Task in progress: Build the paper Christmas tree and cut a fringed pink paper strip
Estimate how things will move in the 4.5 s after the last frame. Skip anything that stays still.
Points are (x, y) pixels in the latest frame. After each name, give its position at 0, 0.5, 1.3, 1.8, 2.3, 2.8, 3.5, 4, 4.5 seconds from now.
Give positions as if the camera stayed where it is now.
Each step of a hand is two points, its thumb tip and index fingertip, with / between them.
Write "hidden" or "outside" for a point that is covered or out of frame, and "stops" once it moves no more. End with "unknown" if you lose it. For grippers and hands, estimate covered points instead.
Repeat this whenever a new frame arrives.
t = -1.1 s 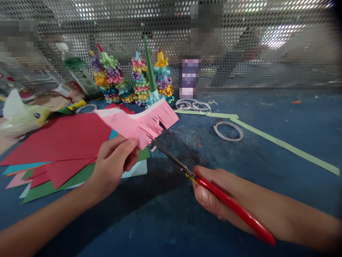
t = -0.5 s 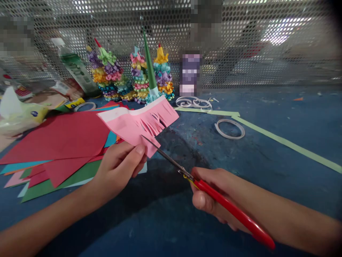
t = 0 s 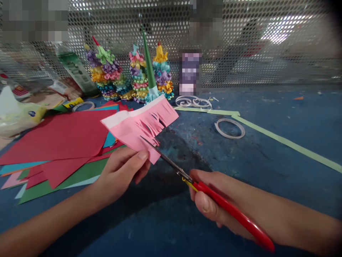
fringed pink paper strip: (140, 127) (144, 129) (147, 129) (147, 131) (148, 127) (139, 122) (137, 122) stops
red-handled scissors: (205, 189) (200, 186) (201, 188) (196, 186) (205, 186) (211, 185) (207, 187) (208, 187) (204, 186)
left hand: (147, 150)/(145, 172) (150, 156)/(146, 178) (142, 146)/(136, 172) (141, 147)/(138, 173) (148, 147)/(137, 172) (132, 133)/(124, 160) (132, 134)/(123, 162) (130, 134)/(126, 159) (131, 133)/(127, 158)
right hand: (190, 214)/(205, 206) (189, 177)/(194, 199) (186, 220)/(204, 205) (186, 177)/(191, 198) (192, 212)/(204, 204) (192, 201)/(208, 202) (192, 210)/(206, 204) (192, 190)/(203, 202) (192, 184)/(201, 203)

